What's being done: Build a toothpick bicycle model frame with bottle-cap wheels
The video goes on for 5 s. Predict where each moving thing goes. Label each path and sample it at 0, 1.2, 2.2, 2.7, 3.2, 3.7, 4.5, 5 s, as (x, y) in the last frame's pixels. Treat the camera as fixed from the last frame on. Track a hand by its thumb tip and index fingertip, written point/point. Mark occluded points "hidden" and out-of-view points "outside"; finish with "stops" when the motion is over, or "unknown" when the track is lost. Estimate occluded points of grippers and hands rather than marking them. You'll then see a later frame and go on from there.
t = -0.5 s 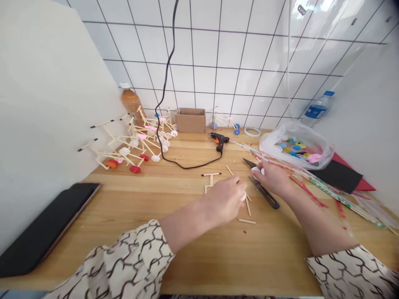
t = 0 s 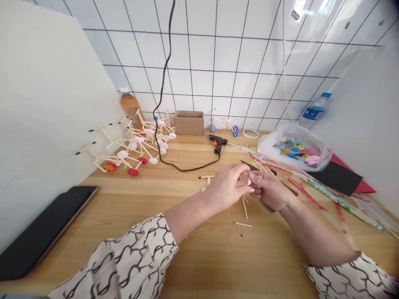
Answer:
plain white bottle-cap wheel: (246, 179) (225, 194) (225, 193) (228, 197) (228, 199) (229, 195) (225, 198) (227, 202)
left hand: (252, 188)/(251, 174) (226, 201)/(232, 186) (224, 195)/(231, 187) (224, 194)/(232, 191) (225, 194)/(230, 194) (226, 193)/(231, 191) (229, 198)/(234, 197) (231, 204)/(236, 204)
right hand: (248, 174)/(249, 183) (230, 196)/(219, 186) (228, 196)/(220, 182) (228, 201)/(226, 184) (228, 205)/(224, 194) (230, 194)/(228, 197) (229, 190)/(229, 212) (226, 195)/(230, 213)

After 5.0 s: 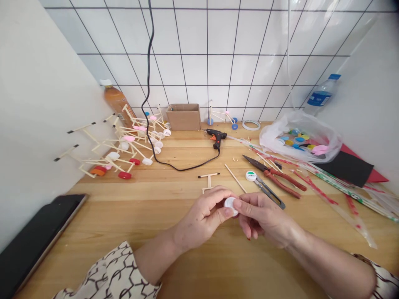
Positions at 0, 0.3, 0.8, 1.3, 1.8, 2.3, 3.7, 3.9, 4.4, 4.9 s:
plain white bottle-cap wheel: (231, 206) (231, 203) (231, 207) (232, 211) (232, 211) (229, 207) (227, 202) (227, 199) (216, 184) (225, 195)
left hand: (237, 209)/(242, 208) (237, 213)/(239, 201) (236, 214)/(242, 204) (229, 215)/(241, 210) (228, 215)/(240, 212) (227, 211)/(238, 206) (232, 212)/(236, 198) (232, 209)/(234, 195) (212, 180)/(219, 182) (221, 189)/(232, 194)
right hand: (231, 199)/(236, 218) (239, 186)/(235, 212) (230, 200)/(235, 217) (231, 210)/(234, 218) (240, 218)/(237, 219) (227, 207)/(229, 209) (236, 203)/(236, 206) (242, 195)/(239, 200) (298, 185)/(303, 195) (239, 199)/(239, 201)

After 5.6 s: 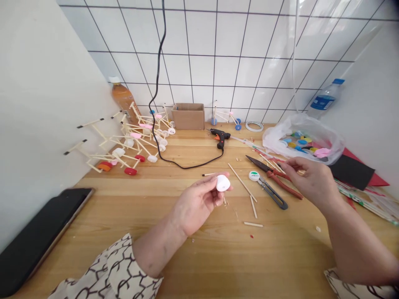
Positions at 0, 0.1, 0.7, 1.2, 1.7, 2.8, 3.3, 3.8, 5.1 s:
dark metal thread snips: (272, 193) (272, 193) (268, 187) (280, 180) (243, 191) (240, 195) (241, 197) (240, 196) (241, 200)
left hand: (217, 181)/(228, 176) (217, 180)/(228, 175) (217, 181)/(228, 175) (219, 182)/(227, 176) (223, 182)/(230, 178) (230, 186)/(233, 183) (231, 187)/(232, 186) (228, 184)/(231, 188) (234, 189)/(230, 189)
right hand: (281, 165)/(280, 169) (282, 167)/(282, 171) (271, 191)/(271, 184) (281, 183)/(281, 185) (250, 202)/(248, 214) (246, 203)/(247, 215) (248, 205)/(252, 210) (248, 203)/(251, 208) (247, 205)/(250, 216)

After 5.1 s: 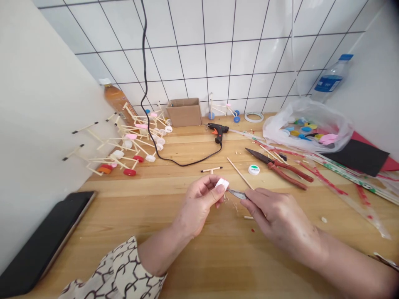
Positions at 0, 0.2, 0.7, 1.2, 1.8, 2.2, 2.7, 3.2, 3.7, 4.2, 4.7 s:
left hand: (229, 185)/(227, 185) (229, 184)/(226, 184) (229, 184)/(227, 183) (227, 185)/(225, 182) (229, 184)/(226, 180) (227, 181)/(225, 182) (226, 181)/(225, 176) (220, 175)/(226, 177) (224, 179)/(228, 179) (231, 184)/(231, 182) (227, 182)/(228, 176)
right hand: (244, 200)/(250, 211) (244, 200)/(249, 204) (244, 198)/(247, 206) (240, 199)/(251, 217) (237, 197)/(254, 217) (238, 198)/(243, 202) (237, 193)/(238, 211) (245, 195)/(253, 209) (243, 198)/(247, 210) (243, 200)/(247, 208) (244, 196)/(244, 218)

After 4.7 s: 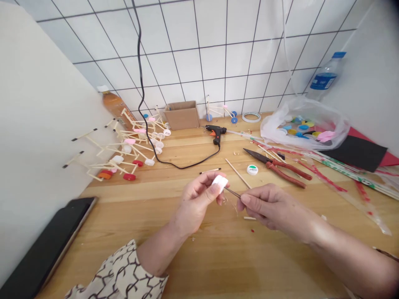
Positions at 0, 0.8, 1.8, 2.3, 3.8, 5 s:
plain white bottle-cap wheel: (220, 184) (217, 181) (230, 200) (225, 195) (226, 195) (230, 206)
dark metal thread snips: (234, 194) (270, 178) (277, 183) stops
short wooden axle stick: (250, 218) (250, 218) (250, 218) (250, 218) (244, 210) (238, 208)
left hand: (223, 183)/(225, 177) (216, 180)/(223, 174) (235, 207)/(237, 195) (232, 205)/(229, 190) (233, 207)/(234, 188) (234, 214)/(241, 205)
right hand: (240, 197)/(242, 218) (276, 181)/(280, 184) (236, 198)/(236, 209) (254, 190)/(263, 198) (254, 211)/(258, 221) (252, 213)/(245, 220)

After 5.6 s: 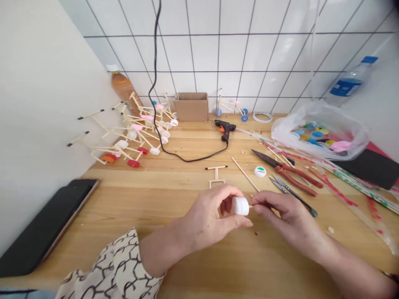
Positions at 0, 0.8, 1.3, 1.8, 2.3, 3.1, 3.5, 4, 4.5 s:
plain white bottle-cap wheel: (241, 206) (243, 212) (245, 213) (246, 216) (242, 206) (242, 204) (243, 207) (245, 212) (246, 213)
left hand: (253, 225)/(245, 205) (257, 227)/(249, 208) (254, 226)/(249, 209) (255, 228)/(249, 212) (252, 219)/(248, 203) (249, 212)/(250, 205) (252, 219)/(246, 207) (252, 225)/(246, 219) (256, 226)/(250, 219)
right hand: (253, 205)/(250, 214) (249, 215)/(240, 214) (254, 216)/(238, 214) (255, 219)/(240, 217) (252, 212)/(243, 205) (246, 213)/(241, 205) (252, 216)/(242, 213) (256, 217)/(241, 218) (249, 218)/(243, 222)

